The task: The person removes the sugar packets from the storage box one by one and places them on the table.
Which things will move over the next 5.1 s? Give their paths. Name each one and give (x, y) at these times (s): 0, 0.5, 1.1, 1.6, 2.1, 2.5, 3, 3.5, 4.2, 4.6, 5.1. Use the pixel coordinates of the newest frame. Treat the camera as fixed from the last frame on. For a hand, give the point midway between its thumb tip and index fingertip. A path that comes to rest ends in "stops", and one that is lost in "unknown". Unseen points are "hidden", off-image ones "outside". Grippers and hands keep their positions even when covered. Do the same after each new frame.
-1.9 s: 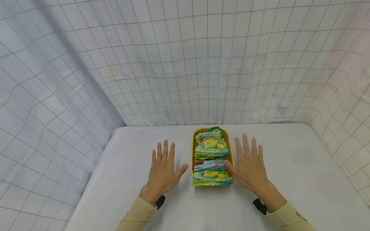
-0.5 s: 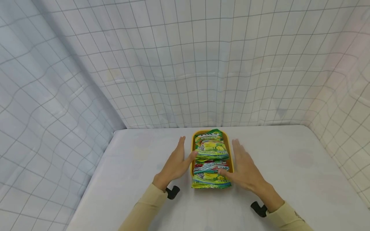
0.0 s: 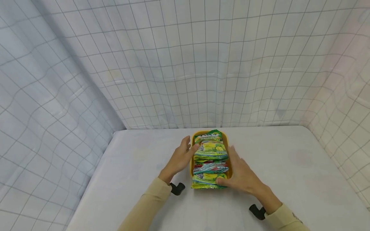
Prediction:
green and yellow Fox's candy packet: (210, 146) (210, 146) (210, 146) (211, 146) (211, 147) (209, 146) (202, 141) (190, 139) (179, 144) (174, 145) (177, 152)
left hand: (188, 139) (193, 142) (195, 142) (198, 139) (199, 139) (195, 139) (186, 137) (175, 137) (165, 143) (159, 144) (164, 149)

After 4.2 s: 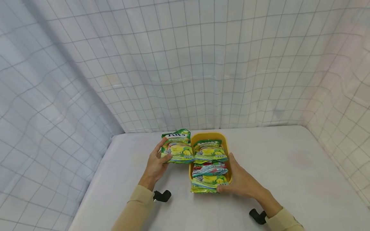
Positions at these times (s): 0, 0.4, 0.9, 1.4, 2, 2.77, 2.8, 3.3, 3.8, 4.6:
green and yellow Fox's candy packet: (177, 146) (172, 147) (175, 154) stops
left hand: (163, 146) (158, 146) (162, 152) (164, 152) (156, 150) (166, 139) (166, 138) (176, 136) (185, 138) (192, 145)

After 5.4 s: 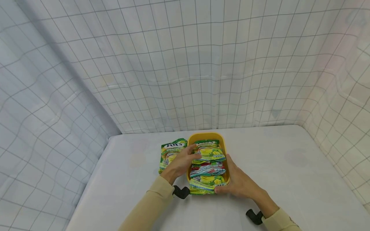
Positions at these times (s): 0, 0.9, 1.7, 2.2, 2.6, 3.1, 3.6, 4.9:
green and yellow Fox's candy packet: (208, 152) (209, 150) (209, 151) (208, 151) (208, 151) (207, 150) (204, 147) (183, 145)
left hand: (193, 149) (188, 144) (194, 147) (195, 148) (195, 148) (193, 148) (190, 147) (167, 147)

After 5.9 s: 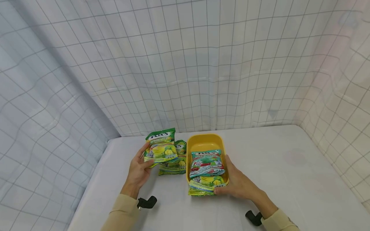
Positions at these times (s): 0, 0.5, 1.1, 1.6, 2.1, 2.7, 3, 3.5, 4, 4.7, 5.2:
green and yellow Fox's candy packet: (161, 146) (150, 148) (145, 155) (143, 159) (146, 160) stops
left hand: (146, 151) (135, 152) (131, 158) (129, 160) (132, 161) (134, 159) (134, 160) (130, 161) (129, 159) (145, 149) (154, 146)

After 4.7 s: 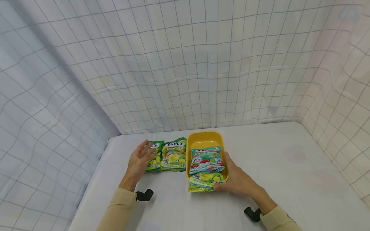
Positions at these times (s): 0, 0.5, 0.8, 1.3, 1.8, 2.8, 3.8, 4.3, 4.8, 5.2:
left hand: (145, 146) (154, 144) (160, 143) (168, 145) (175, 147) (184, 151) (191, 154) (191, 153) (194, 154) (197, 152)

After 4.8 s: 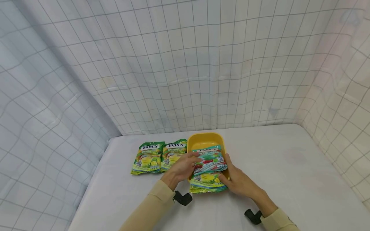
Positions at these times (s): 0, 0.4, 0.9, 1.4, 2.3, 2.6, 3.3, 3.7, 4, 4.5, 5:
teal Fox's mint candy packet: (209, 160) (209, 157) (209, 155) (209, 155) (208, 154) (206, 153) (195, 153) (190, 154) (185, 157) (175, 163) (169, 171)
left hand: (195, 156) (198, 154) (197, 151) (198, 151) (195, 152) (193, 151) (182, 153) (175, 155) (171, 157) (161, 165) (155, 173)

